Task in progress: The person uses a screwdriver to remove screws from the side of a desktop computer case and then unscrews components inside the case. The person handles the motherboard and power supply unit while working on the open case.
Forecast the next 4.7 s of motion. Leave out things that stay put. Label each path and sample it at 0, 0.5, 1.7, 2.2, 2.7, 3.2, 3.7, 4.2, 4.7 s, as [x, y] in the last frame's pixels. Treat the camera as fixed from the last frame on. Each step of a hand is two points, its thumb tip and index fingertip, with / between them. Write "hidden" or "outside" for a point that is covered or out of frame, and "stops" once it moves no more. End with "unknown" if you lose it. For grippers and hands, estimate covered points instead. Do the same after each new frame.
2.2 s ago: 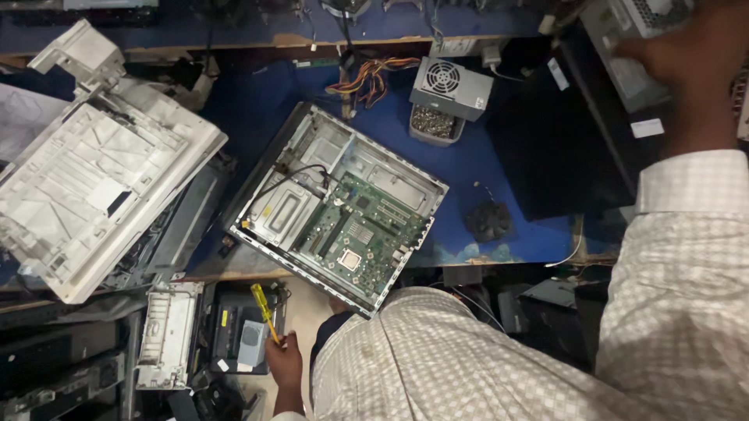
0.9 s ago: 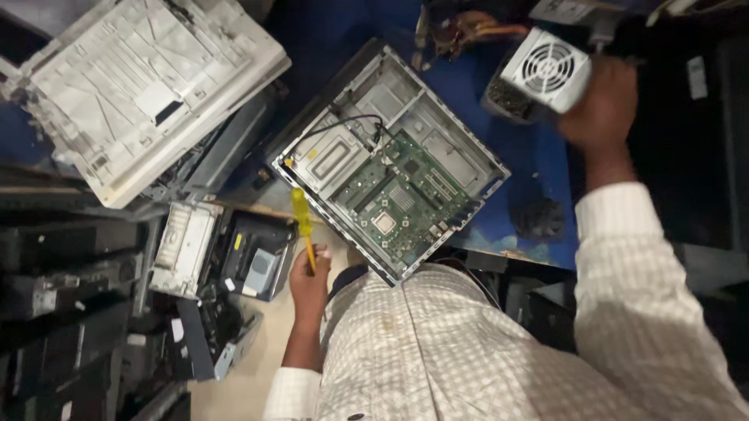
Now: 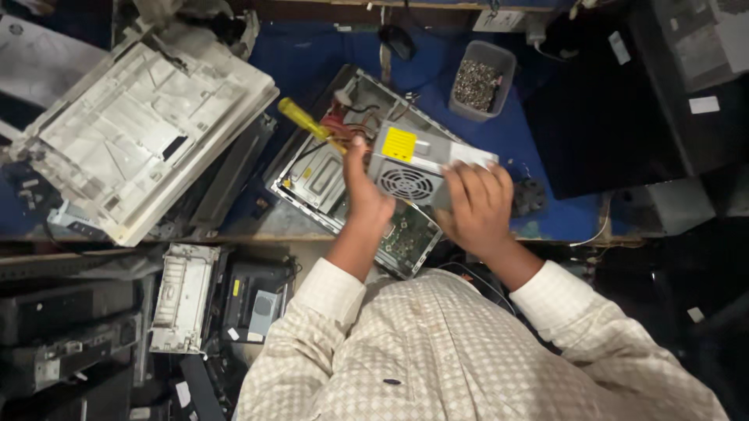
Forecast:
yellow screwdriver: [328, 136] [334, 107] [352, 128] [363, 131] [360, 159] [301, 222] [312, 208] [276, 193] [290, 175]
power supply with yellow label and cables: [427, 166] [406, 140] [419, 158] [420, 159] [419, 154] [420, 159] [430, 166] [414, 179] [421, 182]
open desktop computer case: [357, 175] [357, 175] [357, 175] [357, 175] [350, 167] [345, 166] [352, 163] [341, 168] [343, 157]
left hand: [357, 142]/[367, 138] [373, 126]/[358, 113] [390, 149]/[372, 132] [392, 150]/[365, 138] [375, 184]/[367, 178] [324, 237]/[299, 237] [321, 224]/[298, 220] [285, 219]/[273, 217] [288, 196]/[277, 187]
right hand: [435, 201]/[445, 166] [420, 177]/[421, 122] [417, 183]/[416, 158] [432, 181]/[452, 144] [432, 176]/[456, 142] [428, 178]/[454, 149] [429, 184]/[458, 160] [413, 193]/[440, 179] [417, 199]/[443, 181]

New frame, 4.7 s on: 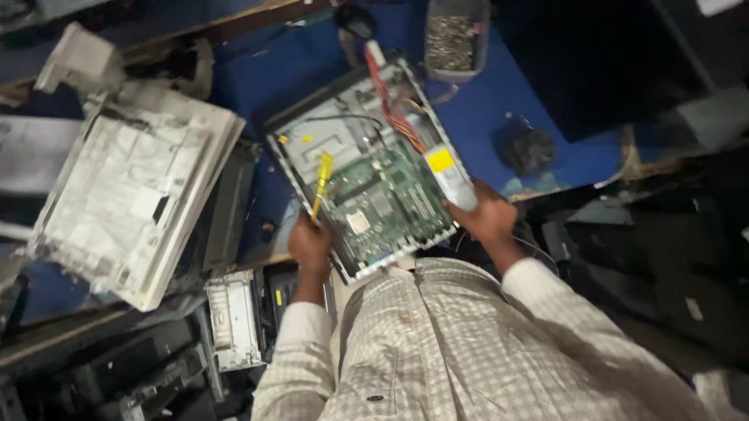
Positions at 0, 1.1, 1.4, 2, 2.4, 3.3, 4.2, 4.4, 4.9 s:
yellow screwdriver: [318, 201] [592, 314] [614, 349] [640, 366] [605, 313] [546, 282] [532, 271] stops
power supply with yellow label and cables: [449, 175] [461, 165] stops
open desktop computer case: [365, 170] [397, 152] stops
left hand: [321, 222]/[309, 215] [601, 300]/[607, 293] [624, 245]/[620, 235] [611, 208]/[608, 205] [577, 243]/[578, 239] [488, 225]/[492, 220] [489, 212]/[490, 208] stops
right hand: [447, 202]/[472, 178] [568, 342]/[564, 347] [600, 387]/[593, 399] [619, 397]/[614, 413] [599, 356]/[597, 366] [572, 327]/[578, 338] [553, 319]/[554, 322] [547, 315]/[549, 319] [545, 313]/[548, 318]

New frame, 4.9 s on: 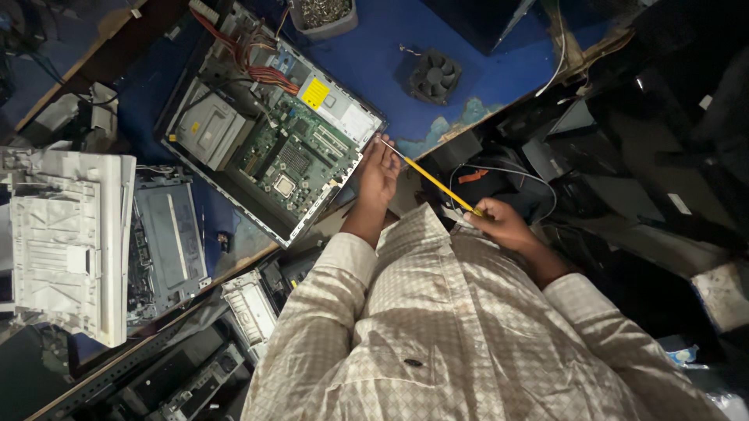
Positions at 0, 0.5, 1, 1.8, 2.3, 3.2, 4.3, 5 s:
yellow screwdriver: [435, 182] [434, 182] [435, 181] [439, 180] [439, 179] [452, 181] [450, 175] [451, 171]
power supply with yellow label and cables: [339, 110] [339, 110] [339, 110] [339, 110] [339, 110] [352, 105] stops
left hand: [377, 141]/[379, 136] [376, 142]/[377, 138] [377, 140]/[377, 137] [383, 145]/[381, 136] [383, 141]/[384, 135] [362, 94]/[317, 67] [364, 110]/[321, 63] [364, 109]/[318, 62]
right hand: [466, 217]/[475, 220] [474, 209]/[468, 222] [475, 207]/[468, 223] [475, 215]/[477, 218] [477, 211]/[484, 212] [481, 212]/[486, 212] [489, 198]/[489, 217] [492, 195]/[492, 214]

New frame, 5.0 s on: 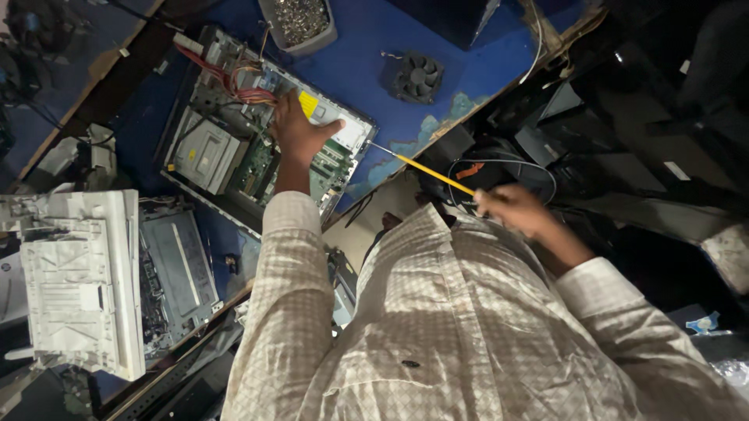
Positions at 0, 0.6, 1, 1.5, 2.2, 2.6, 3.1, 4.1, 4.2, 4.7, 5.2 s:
yellow screwdriver: [437, 175] [434, 185] [437, 180] [434, 181] [436, 185] [437, 179] [435, 189] [561, 209] [563, 212] [521, 188] [449, 185]
left hand: [342, 126]/[292, 87] [342, 129]/[294, 88] [342, 132]/[297, 91] [343, 130]/[296, 89] [343, 131]/[295, 88] [343, 131]/[299, 89] [343, 125]/[295, 82] [504, 59]/[506, 53] [503, 61]/[505, 57] [451, 133]/[452, 137] [378, 151]/[383, 150]
right hand: [480, 194]/[484, 214] [471, 215]/[481, 218] [479, 206]/[487, 213] [475, 201]/[480, 220] [476, 205]/[483, 216] [482, 198]/[483, 214] [472, 202]/[469, 223] [587, 254]/[580, 267] [587, 254]/[581, 266] [550, 226]/[553, 241] [493, 215]/[501, 227]

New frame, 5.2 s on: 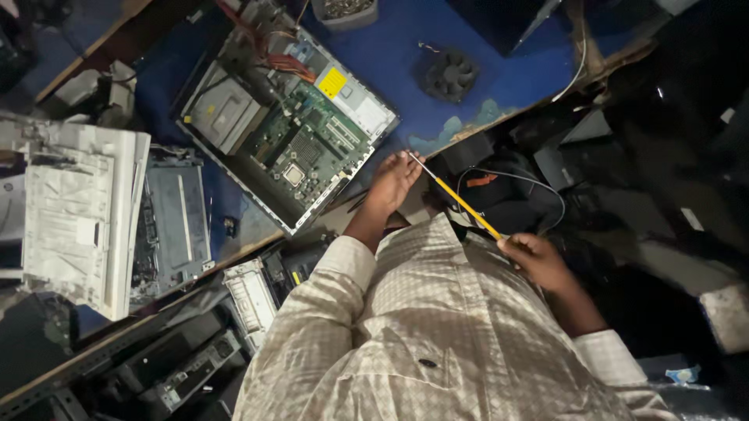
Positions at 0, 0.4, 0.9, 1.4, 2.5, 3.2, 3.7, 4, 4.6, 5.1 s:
yellow screwdriver: [463, 205] [459, 208] [455, 211] [447, 206] [453, 220] [461, 198] [466, 187] stops
left hand: [402, 155]/[407, 155] [395, 159]/[401, 160] [396, 165]/[399, 163] [403, 162]/[404, 158] [405, 165]/[403, 158] [403, 160]/[409, 149] [416, 151]/[413, 141] stops
right hand: [500, 245]/[504, 257] [498, 244]/[506, 259] [497, 240]/[500, 258] [474, 242]/[481, 257] [479, 242]/[474, 261] [487, 238]/[497, 237] [503, 212]/[497, 230] [501, 213]/[494, 231] [500, 214]/[493, 231] [506, 216]/[497, 232]

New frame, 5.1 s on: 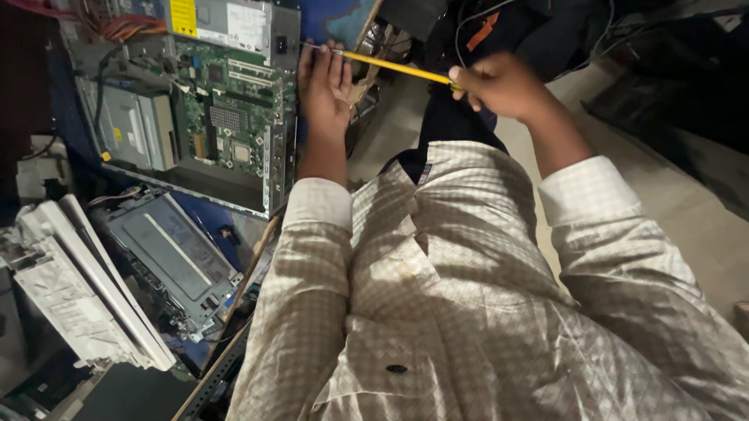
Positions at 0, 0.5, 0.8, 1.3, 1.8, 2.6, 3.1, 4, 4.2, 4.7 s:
yellow screwdriver: [393, 67] [406, 65] [409, 69] [404, 70] [399, 68] [400, 71] [394, 74] [402, 86] [389, 82] [399, 87]
left hand: [322, 54]/[310, 43] [303, 43]/[309, 29] [305, 42]/[308, 35] [312, 50]/[311, 41] [315, 52]/[304, 42] [319, 55]/[315, 47] [321, 60]/[318, 51] [337, 65]/[335, 55] [337, 65]/[336, 61] [343, 64]/[344, 67]
right hand: [453, 74]/[460, 98] [469, 77]/[472, 103] [469, 79]/[471, 103] [461, 80]/[468, 98] [453, 77]/[462, 97] [454, 77]/[462, 102] [451, 93]/[460, 107] [459, 86]/[468, 115] [449, 106]/[459, 109] [457, 107]/[468, 118]

